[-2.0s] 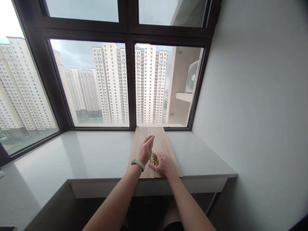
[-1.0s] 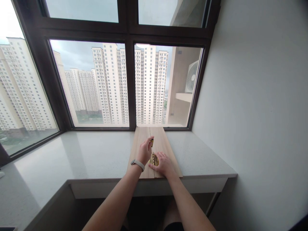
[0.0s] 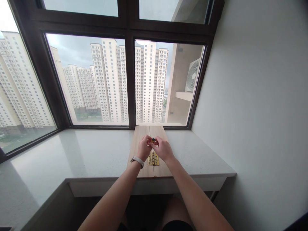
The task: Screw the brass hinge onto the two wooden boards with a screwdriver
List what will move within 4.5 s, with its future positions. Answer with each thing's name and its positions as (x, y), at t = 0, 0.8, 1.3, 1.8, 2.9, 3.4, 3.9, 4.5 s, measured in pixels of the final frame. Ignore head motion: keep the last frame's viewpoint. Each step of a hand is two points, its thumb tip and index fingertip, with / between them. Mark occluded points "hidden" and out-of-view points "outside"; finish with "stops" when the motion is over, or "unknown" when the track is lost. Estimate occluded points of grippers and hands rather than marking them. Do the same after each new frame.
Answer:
yellow and black screwdriver: (153, 141) (152, 146) (155, 144) (164, 148) (169, 154) (168, 155) (168, 152) (161, 147)
left hand: (154, 143)/(152, 142) (149, 153)/(151, 153) (149, 152)/(151, 152) (151, 150)/(149, 154) (151, 151)/(151, 154) (149, 147)/(149, 148) (155, 158)/(154, 149) (158, 166)/(154, 151)
right hand: (150, 143)/(154, 143) (157, 145)/(151, 144) (162, 143)/(156, 144) (170, 148)/(166, 147) (175, 156)/(170, 154) (175, 157)/(171, 155) (174, 153)/(171, 151) (164, 144)/(163, 146)

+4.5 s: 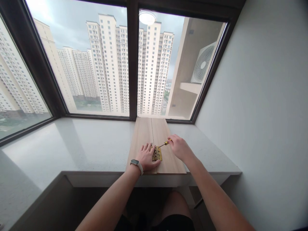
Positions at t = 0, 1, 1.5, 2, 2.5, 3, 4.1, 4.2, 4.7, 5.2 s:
yellow and black screwdriver: (166, 143) (160, 141) stops
right hand: (169, 140)/(167, 141) (159, 138)/(161, 136) (159, 136)/(163, 134) (158, 139)/(161, 135) (158, 138)/(161, 135) (159, 138)/(161, 136) (160, 140)/(161, 138) (158, 140)/(160, 137) (158, 139)/(161, 135) (157, 136)/(162, 134)

